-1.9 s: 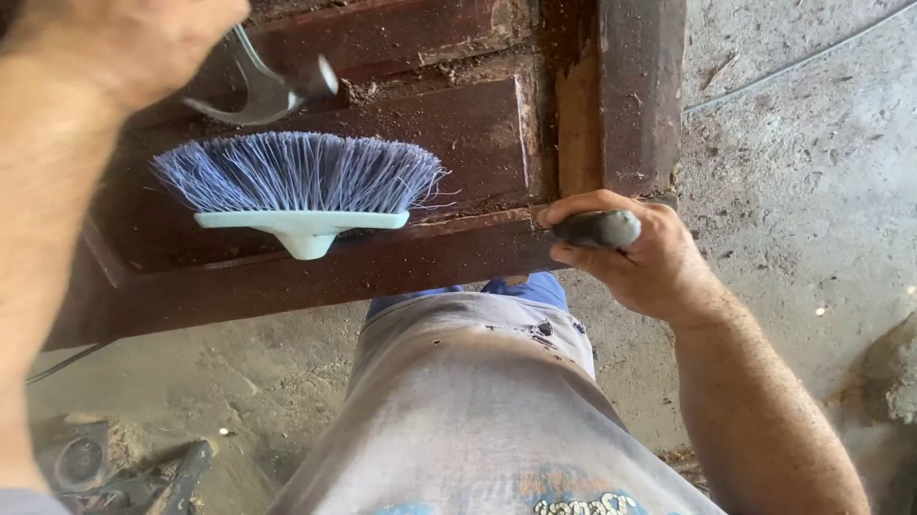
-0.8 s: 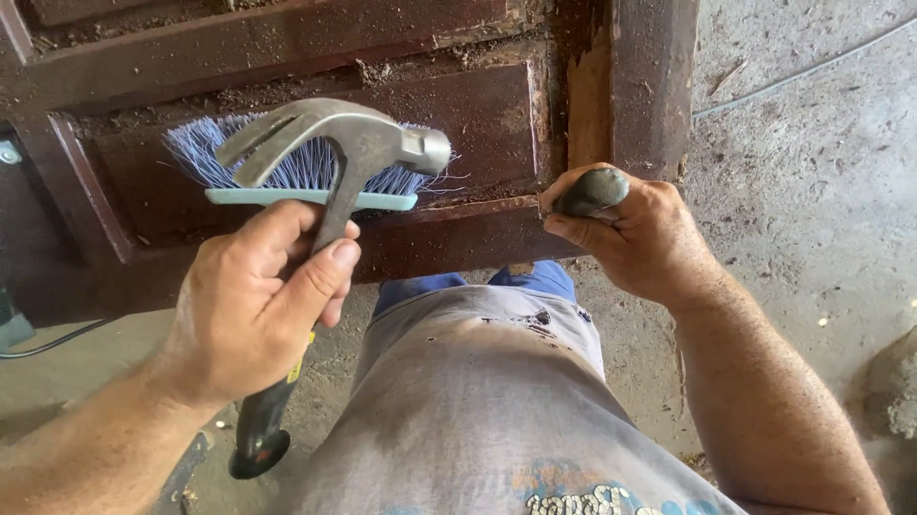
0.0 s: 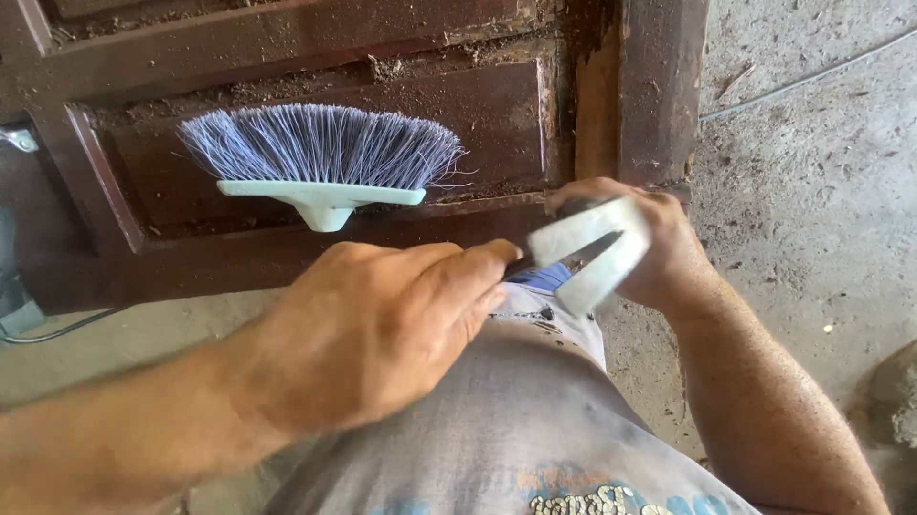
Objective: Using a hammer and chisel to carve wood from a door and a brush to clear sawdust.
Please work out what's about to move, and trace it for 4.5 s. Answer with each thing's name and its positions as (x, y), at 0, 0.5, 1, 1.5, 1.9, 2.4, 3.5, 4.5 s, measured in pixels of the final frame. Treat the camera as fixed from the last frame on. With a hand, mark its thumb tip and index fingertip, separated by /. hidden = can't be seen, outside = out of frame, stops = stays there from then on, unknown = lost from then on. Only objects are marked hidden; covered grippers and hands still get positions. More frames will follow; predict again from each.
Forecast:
steel claw hammer with black grip: (519, 266) (518, 285) (374, 284) (387, 314) (362, 321) (335, 345) (345, 383) (377, 413)
chisel with black handle: (573, 209) (576, 223) (568, 306) (585, 253) (663, 191) (631, 219) (621, 248) (612, 270)
left hand: (493, 297)/(509, 270) (500, 309)/(521, 275) (388, 312)/(402, 285) (391, 347)/(402, 305) (372, 350)/(390, 303) (345, 374)/(366, 326) (356, 415)/(386, 358) (381, 433)/(412, 368)
right hand: (561, 241)/(558, 202) (566, 254)/(562, 209) (546, 327)/(519, 282) (545, 248)/(575, 233) (621, 216)/(629, 183) (596, 246)/(601, 215) (581, 273)/(590, 246) (573, 295)/(586, 270)

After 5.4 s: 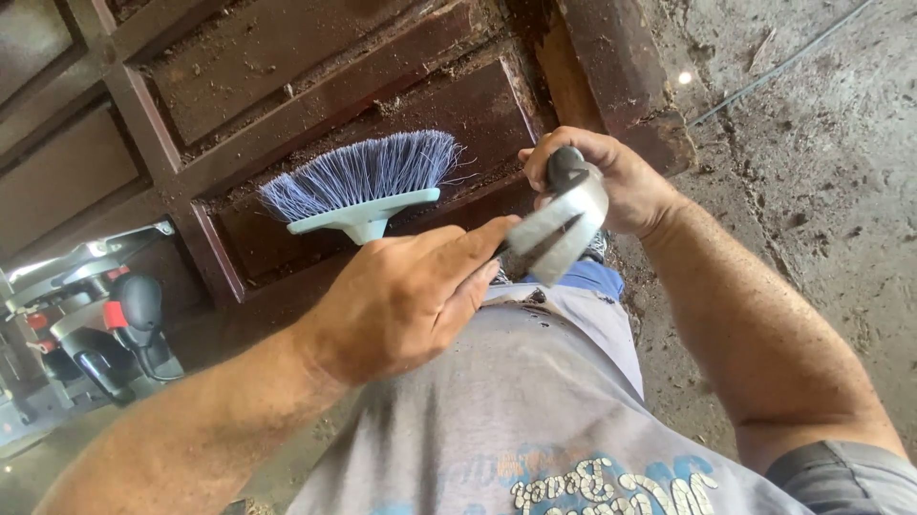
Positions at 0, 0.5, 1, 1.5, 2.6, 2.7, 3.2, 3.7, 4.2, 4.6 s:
steel claw hammer with black grip: (499, 252) (501, 234) (479, 207) (384, 255) (388, 233) (387, 231) (388, 226) (410, 224) (413, 229) (428, 221)
chisel with black handle: (562, 172) (565, 140) (564, 144) (634, 54) (522, 63) (521, 66) (566, 32) (601, 28) (594, 37) (571, 156)
left hand: (487, 284)/(508, 212) (493, 257)/(512, 179) (481, 236)/(503, 173) (397, 275)/(397, 225) (399, 245)/(407, 250) (397, 243)/(404, 249) (398, 241)/(398, 231) (415, 240)/(423, 237) (423, 241)/(432, 241) (428, 240)/(437, 198)
right hand: (541, 199)/(535, 181) (565, 184)/(543, 157) (559, 175)/(537, 147) (629, 80)/(633, 20) (503, 34)/(496, 44) (508, 37)/(492, 43) outside/(543, 2) (613, 28)/(596, 14) (605, 46)/(592, 23) (524, 164)/(540, 169)

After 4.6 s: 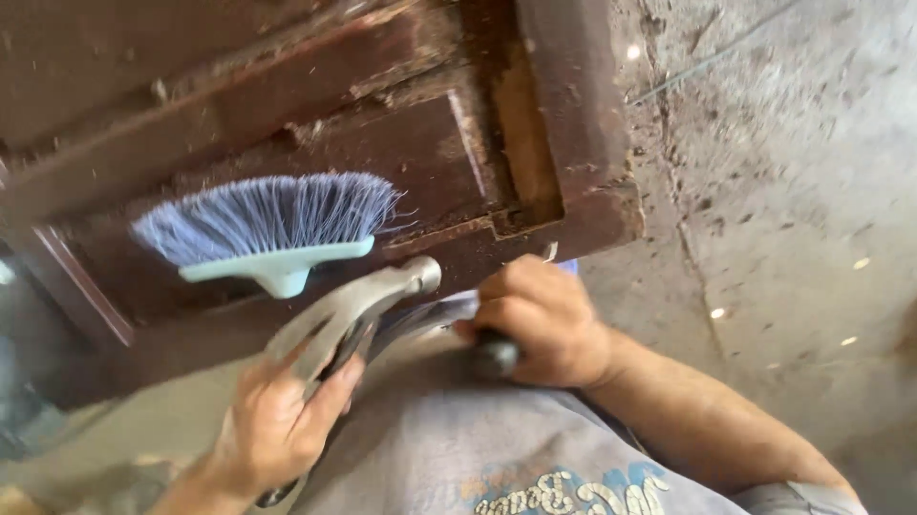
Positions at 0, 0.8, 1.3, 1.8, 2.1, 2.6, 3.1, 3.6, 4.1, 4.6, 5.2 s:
steel claw hammer with black grip: (348, 348) (345, 361) (350, 354) (305, 350) (351, 364) (340, 370) (313, 375) (257, 385) (360, 376) (314, 406) (322, 421)
chisel with black handle: (513, 318) (540, 284) (537, 273) (525, 268) (529, 263) (525, 264) (546, 259) (556, 256) (611, 271) (598, 179) (558, 143)
left hand: (349, 371)/(359, 318) (365, 374)/(359, 357) (372, 366)/(376, 346) (321, 391)/(325, 342) (369, 387)/(369, 353) (360, 394)/(359, 357) (354, 385)/(346, 407) (295, 302)/(300, 292) (359, 377)/(397, 380) (327, 423)/(341, 386) (340, 435)/(346, 431)
right hand: (461, 325)/(479, 323) (508, 278)/(514, 287) (504, 271)/(508, 274) (485, 273)/(508, 268) (493, 274)/(504, 265) (483, 273)/(507, 263) (514, 262)/(521, 261) (524, 256)/(538, 259) (561, 282)/(595, 253) (558, 193)/(555, 177) (509, 149)/(525, 145)

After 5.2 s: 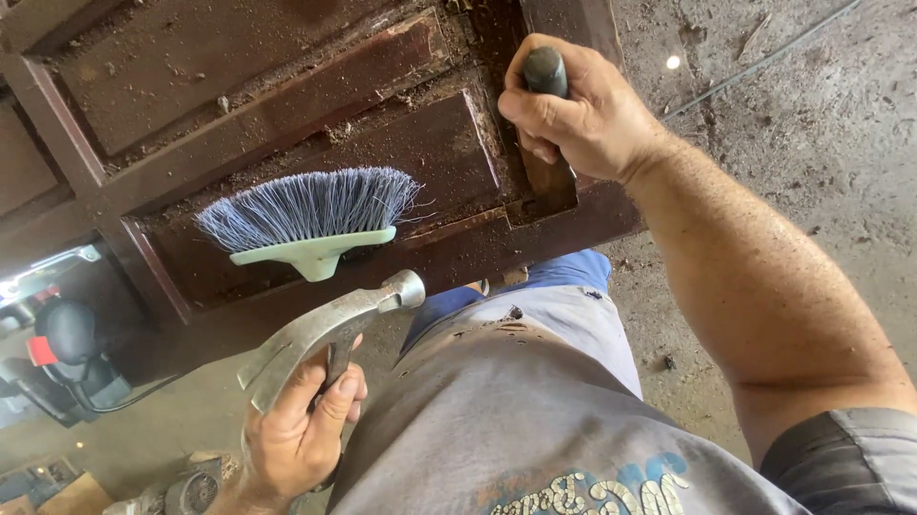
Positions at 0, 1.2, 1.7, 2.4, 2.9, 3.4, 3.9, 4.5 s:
steel claw hammer with black grip: (332, 362) (346, 353) (353, 352) (386, 260) (430, 236) (454, 247) (489, 269) (497, 279)
chisel with black handle: (550, 97) (542, 107) (529, 122) (524, 137) (541, 133) (555, 166) (560, 197) (574, 208)
left hand: (347, 376)/(354, 376) (359, 366)/(367, 383) (363, 371)/(368, 384) (390, 284)/(410, 270) (438, 256)/(446, 195) (451, 264)/(464, 203) (467, 286)/(475, 232) (468, 295)/(480, 254)
right hand: (502, 104)/(521, 104) (496, 116)/(515, 118) (487, 137)/(509, 135) (504, 172)/(503, 152) (517, 172)/(515, 155) (526, 200)/(521, 187) (526, 250)/(523, 216) (541, 226)/(537, 215)

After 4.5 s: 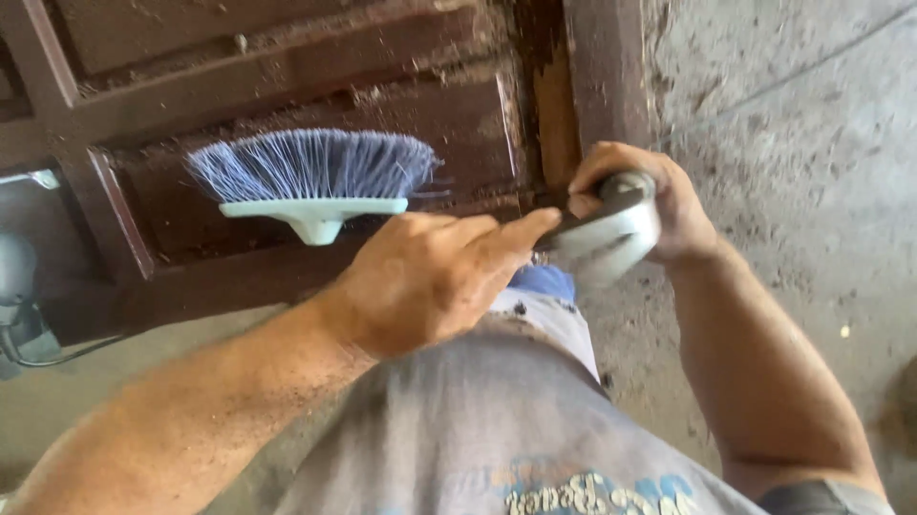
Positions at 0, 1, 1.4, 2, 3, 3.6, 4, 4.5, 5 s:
steel claw hammer with black grip: (552, 240) (346, 282) (344, 282) (365, 267) (368, 333) (523, 278) (517, 271) (393, 270) (340, 267)
chisel with black handle: (613, 190) (621, 156) (509, 252) (527, 218) (580, 211) (604, 209) (624, 213) (719, 112) (702, 126)
left hand: (512, 257)/(547, 211) (359, 299)/(353, 254) (353, 302)/(350, 264) (375, 288)/(377, 264) (392, 308)/(403, 275) (507, 295)/(537, 232) (470, 285)/(525, 227) (402, 295)/(404, 263) (354, 278)/(362, 237)
right hand: (579, 204)/(576, 194) (598, 184)/(613, 152) (463, 256)/(464, 242) (487, 218)/(484, 205) (553, 199)/(554, 200) (573, 215)/(575, 204) (576, 219)/(585, 206) (709, 116)/(705, 97) (729, 101)/(723, 99)

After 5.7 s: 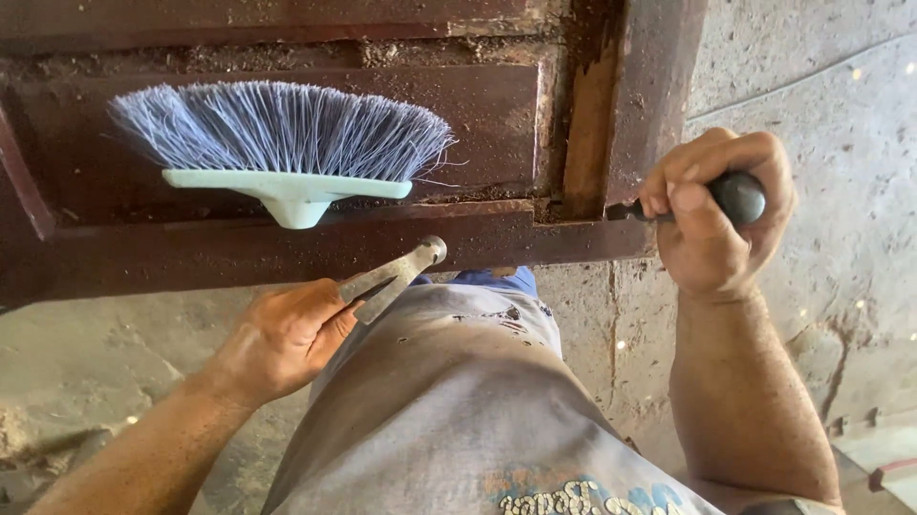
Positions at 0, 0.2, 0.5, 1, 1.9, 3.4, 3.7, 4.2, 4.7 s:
steel claw hammer with black grip: (348, 303) (348, 309) (349, 312) (348, 312) (341, 319) (380, 283) (376, 285) (367, 285) (400, 284)
chisel with black handle: (691, 203) (680, 191) (668, 198) (663, 199) (668, 241) (660, 214) (633, 218) (669, 219) (674, 223)
left hand: (355, 308)/(335, 326) (348, 318)/(368, 295) (352, 317)/(369, 296) (354, 316)/(365, 308) (360, 331)/(365, 322) (386, 293)/(397, 252) (381, 287)/(391, 266) (369, 292)/(386, 267) (408, 286)/(428, 256)
right hand: (692, 186)/(695, 185) (684, 167)/(688, 170) (662, 170)/(672, 179) (645, 171)/(654, 181) (663, 225)/(672, 236) (658, 213)/(661, 209) (594, 206)/(610, 212) (667, 205)/(678, 218) (650, 236)/(665, 213)

